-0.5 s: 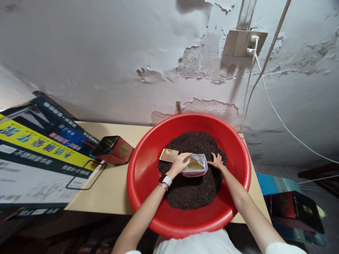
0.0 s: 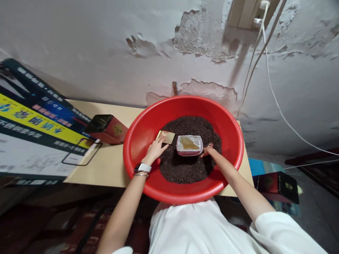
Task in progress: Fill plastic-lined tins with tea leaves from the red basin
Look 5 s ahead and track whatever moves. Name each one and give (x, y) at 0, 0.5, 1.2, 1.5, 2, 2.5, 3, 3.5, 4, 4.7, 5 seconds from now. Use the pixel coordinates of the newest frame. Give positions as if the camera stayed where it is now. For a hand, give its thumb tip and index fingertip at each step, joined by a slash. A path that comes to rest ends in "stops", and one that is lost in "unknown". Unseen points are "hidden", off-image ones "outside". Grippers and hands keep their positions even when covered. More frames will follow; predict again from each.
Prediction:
left hand: (167, 144)/(166, 139) (175, 140)/(177, 138) (183, 136)/(184, 135) (182, 137)/(184, 136) (172, 126)/(175, 123) (173, 129)/(175, 127) (175, 131)/(177, 130) (178, 133)/(181, 132) (173, 129)/(176, 127) stops

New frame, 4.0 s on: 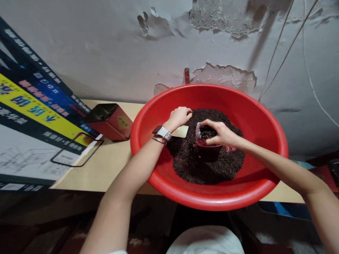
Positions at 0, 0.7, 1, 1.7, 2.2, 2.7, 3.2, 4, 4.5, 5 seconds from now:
left hand: (191, 114)/(193, 114) (192, 116)/(194, 115) (193, 116)/(195, 116) (193, 117)/(196, 117) (194, 118)/(196, 118) (193, 118)/(196, 118) (200, 120)/(200, 120) (202, 120)/(203, 121) (202, 119)/(202, 121) (197, 115)/(198, 117)
right hand: (204, 142)/(198, 130) (215, 182)/(191, 172) (195, 178)/(171, 166) (228, 181)/(208, 173) (221, 136)/(209, 127) (213, 124)/(210, 119) (195, 146)/(190, 141) (227, 170)/(225, 164) (211, 175)/(213, 160) unknown

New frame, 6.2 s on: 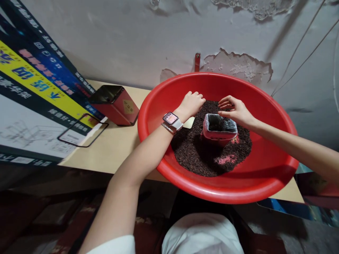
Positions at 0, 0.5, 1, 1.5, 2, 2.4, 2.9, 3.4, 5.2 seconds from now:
left hand: (201, 103)/(202, 104) (201, 103)/(203, 105) (201, 104)/(202, 105) (200, 104)/(201, 105) (197, 104)/(198, 105) (193, 113)/(194, 111) (194, 123)/(196, 120) (195, 122)/(196, 119) (203, 125)/(207, 123)
right hand: (218, 113)/(220, 105) (198, 173)/(175, 151) (200, 175)/(186, 150) (217, 169)/(202, 157) (216, 114)/(214, 107) (228, 106)/(228, 104) (212, 117)/(210, 108) (225, 115)/(224, 109) (228, 119)/(228, 114)

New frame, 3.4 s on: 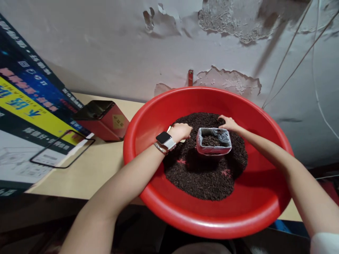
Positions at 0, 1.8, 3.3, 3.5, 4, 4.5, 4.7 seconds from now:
left hand: (189, 137)/(191, 133) (197, 139)/(202, 136) (214, 124)/(213, 118) (222, 119)/(220, 113) (213, 127)/(211, 120) (215, 130)/(213, 129) (214, 126)/(212, 127)
right hand: (219, 127)/(218, 121) (223, 133)/(222, 127) (225, 116)/(225, 116) (229, 116)/(228, 117) (244, 146)/(239, 140) (214, 136)/(214, 137) (218, 119)/(218, 120)

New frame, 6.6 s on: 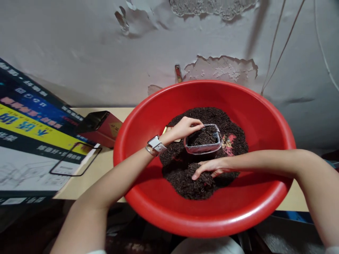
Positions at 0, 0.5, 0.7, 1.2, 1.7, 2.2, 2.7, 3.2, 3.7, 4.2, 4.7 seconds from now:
left hand: (204, 126)/(204, 129) (196, 115)/(197, 120) (195, 115)/(194, 122) (200, 117)/(200, 114) (203, 139)/(206, 138) (203, 142)/(205, 141) (203, 143)/(205, 142) (203, 140)/(207, 139) (183, 159)/(177, 157) (200, 170)/(199, 177) unknown

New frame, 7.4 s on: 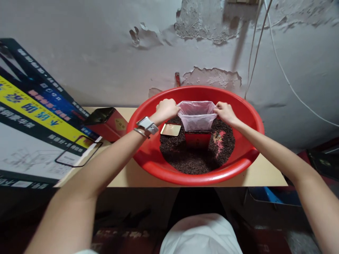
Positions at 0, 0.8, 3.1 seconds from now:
right hand: (215, 111)/(213, 112) (218, 105)/(214, 106) unknown

